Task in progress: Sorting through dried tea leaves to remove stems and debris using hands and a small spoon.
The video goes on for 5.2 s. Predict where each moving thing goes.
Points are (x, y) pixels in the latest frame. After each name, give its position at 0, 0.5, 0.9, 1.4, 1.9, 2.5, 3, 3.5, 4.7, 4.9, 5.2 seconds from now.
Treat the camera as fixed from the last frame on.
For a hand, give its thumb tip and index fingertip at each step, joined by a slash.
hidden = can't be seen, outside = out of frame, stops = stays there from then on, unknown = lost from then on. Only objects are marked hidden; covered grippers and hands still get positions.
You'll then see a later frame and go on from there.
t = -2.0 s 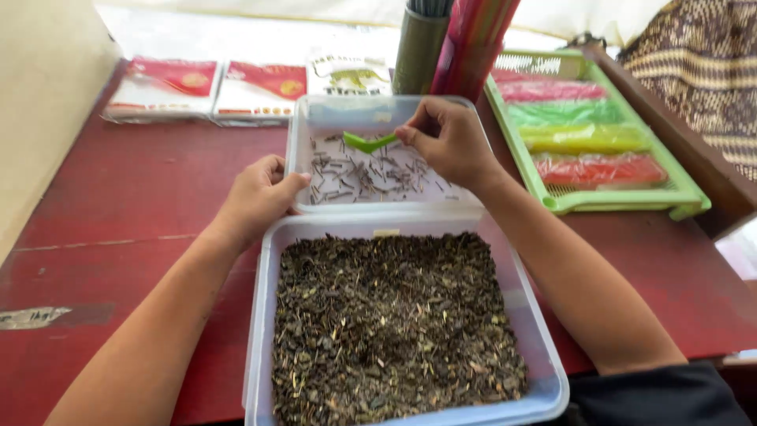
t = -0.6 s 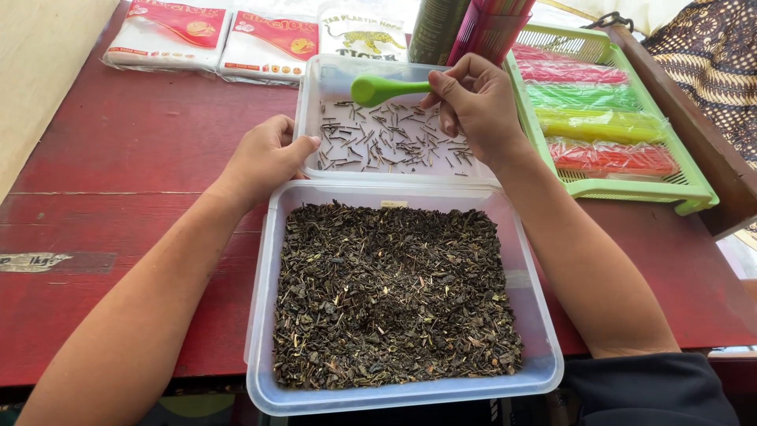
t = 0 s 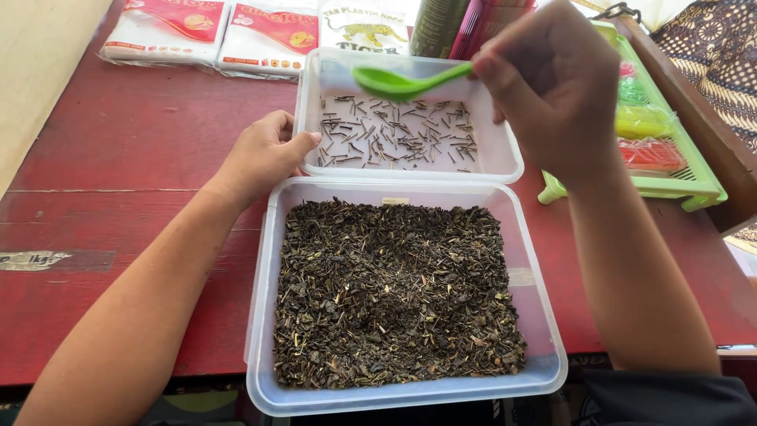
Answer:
green plastic spoon: (408, 85) (430, 227) (472, 210) (457, 201) (471, 213) (466, 244) (482, 277) (428, 297) (530, 319) (530, 337) (522, 328)
left hand: (317, 135)/(296, 146) (302, 108)/(283, 121) (303, 105)/(308, 133) (324, 122)/(323, 153) (324, 117)/(331, 147) (328, 120)/(332, 148) (336, 133)/(329, 158) (340, 135)/(332, 158) (341, 139)/(331, 161) (340, 137)/(333, 159) (343, 137)/(337, 159)
right hand: (478, 55)/(496, 62) (466, 226)/(476, 227) (492, 221)/(484, 218) (457, 214)/(461, 207) (467, 198)/(481, 208) (458, 251)/(470, 264) (484, 297)/(489, 293) (437, 271)/(442, 281) (491, 294)/(519, 297) (513, 331)/(534, 329) (496, 311)/(515, 320)

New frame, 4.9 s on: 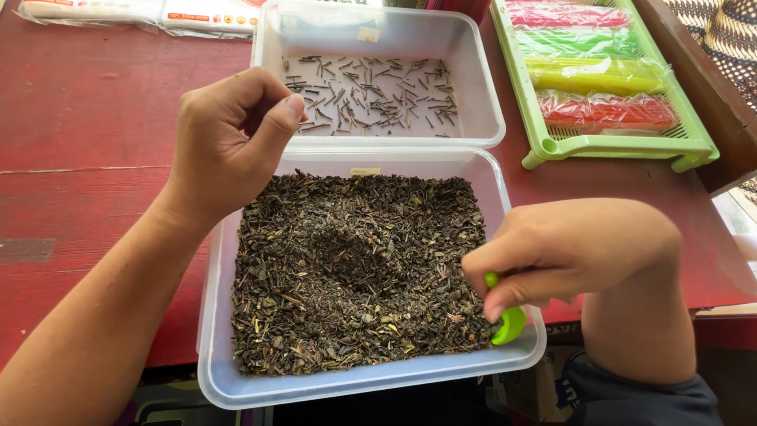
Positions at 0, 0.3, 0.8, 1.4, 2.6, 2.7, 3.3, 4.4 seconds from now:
green plastic spoon: (509, 318) (501, 308) (433, 296) (383, 257) (469, 307) (459, 308) (410, 327) (352, 313)
right hand: (490, 313)/(514, 309) (474, 291)/(494, 299) (427, 274)/(438, 279) (420, 193)/(402, 226) (495, 300)/(494, 297) (488, 300)/(474, 297) (423, 328)/(435, 310) (381, 306)/(408, 294)

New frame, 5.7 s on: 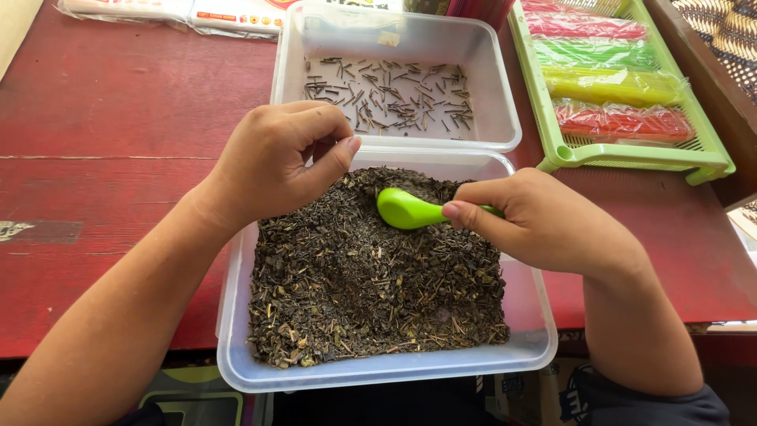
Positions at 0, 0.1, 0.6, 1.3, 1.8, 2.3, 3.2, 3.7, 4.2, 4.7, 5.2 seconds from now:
green plastic spoon: (422, 212) (425, 217) (391, 211) (355, 218) (330, 205) (340, 193) (339, 168) (326, 184) (311, 198) (317, 185) (294, 233)
left hand: (354, 141)/(339, 155) (353, 140)/(338, 153) (355, 141)/(342, 151) (354, 141)/(338, 154) (337, 115)/(319, 140) (338, 117)/(324, 141) (336, 115)/(322, 137) (331, 112)/(323, 134) (335, 111)/(323, 136) (335, 111)/(328, 119) (335, 107)/(327, 122)
right hand: (448, 213)/(490, 236) (453, 221)/(497, 240) (432, 220)/(417, 212) (409, 230)/(379, 207) (398, 223)/(333, 204) (412, 199)/(345, 177) (397, 177)/(359, 146) (363, 201)/(357, 179) (357, 210)/(344, 192) (374, 213)/(325, 165) (328, 224)/(295, 228)

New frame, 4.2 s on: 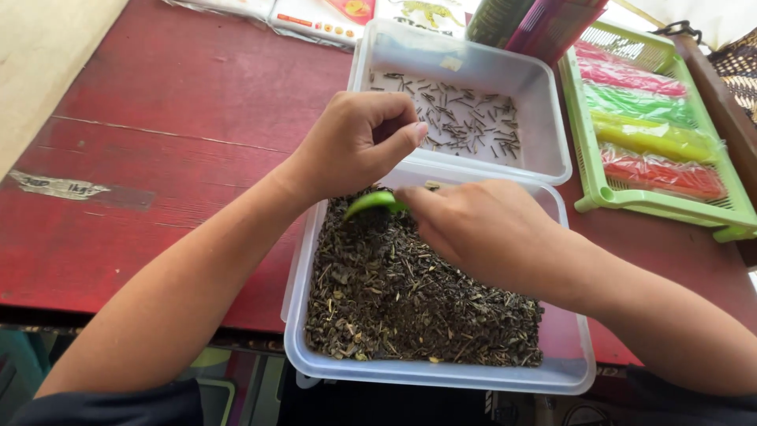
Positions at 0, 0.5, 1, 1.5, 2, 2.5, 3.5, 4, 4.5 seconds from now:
green plastic spoon: (378, 201) (375, 189) (354, 231) (358, 244) (457, 231) (374, 231) (351, 332) (461, 275) (529, 242)
left hand: (422, 125)/(405, 146) (426, 126)/(415, 132) (425, 121)/(412, 134) (423, 126)/(413, 136) (424, 126)/(411, 138) (423, 132)/(411, 140) (422, 139)/(415, 142) stops
right hand: (422, 219)/(408, 200) (426, 223)/(385, 172) (389, 227)/(352, 227) (403, 229)/(354, 237) (504, 195)/(455, 209) (430, 223)/(392, 203) (385, 365)/(367, 348) (516, 306)/(469, 280) (589, 280)/(550, 231)

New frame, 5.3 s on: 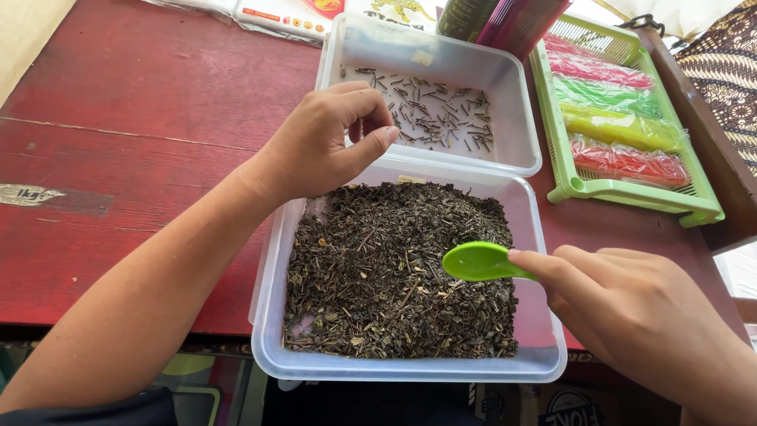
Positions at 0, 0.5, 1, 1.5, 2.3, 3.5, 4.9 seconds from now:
green plastic spoon: (493, 263) (472, 261) (497, 257) (494, 251) (470, 263) (488, 257) (437, 199)
left hand: (391, 132)/(381, 140) (392, 134)/(381, 143) (392, 134)/(380, 144) (391, 135)/(378, 144) (392, 135)/(377, 145) (393, 138)/(377, 151) (395, 143)/(378, 155)
right hand: (553, 291)/(515, 259) (499, 292)/(502, 285) (543, 294)/(522, 279) (537, 302)/(518, 252) (507, 304)/(487, 281) (535, 282)/(507, 270) (503, 214)/(460, 197)

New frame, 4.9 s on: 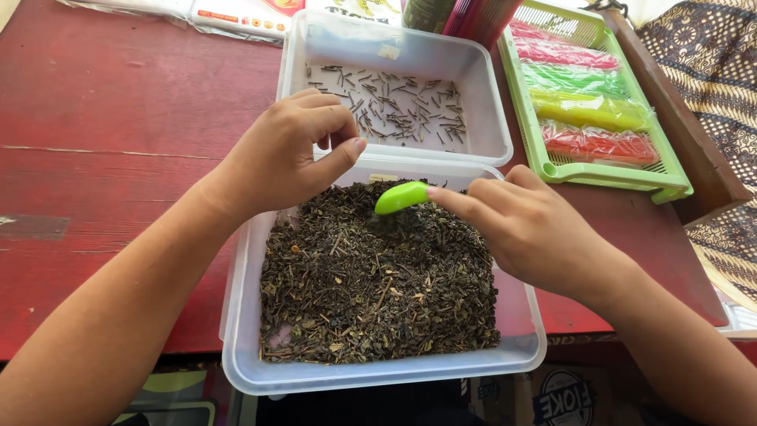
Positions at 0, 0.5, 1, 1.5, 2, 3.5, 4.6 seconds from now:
green plastic spoon: (408, 195) (468, 251) (467, 254) (475, 259) (473, 259) hidden (429, 257)
thin dried tea stem: hidden hidden hidden hidden hidden (356, 297) (363, 251)
left hand: (360, 142)/(344, 155) (360, 144)/(343, 155) (361, 144)/(343, 156) (360, 144)/(343, 157) (361, 145)/(344, 157) (366, 152)/(341, 160) (369, 154)/(348, 160)
right hand: (475, 206)/(431, 192) (505, 266)/(487, 252) (511, 268)/(480, 245) (530, 274)/(498, 251) (519, 269)/(496, 245) (367, 297)/(378, 285) (381, 260)/(395, 255)

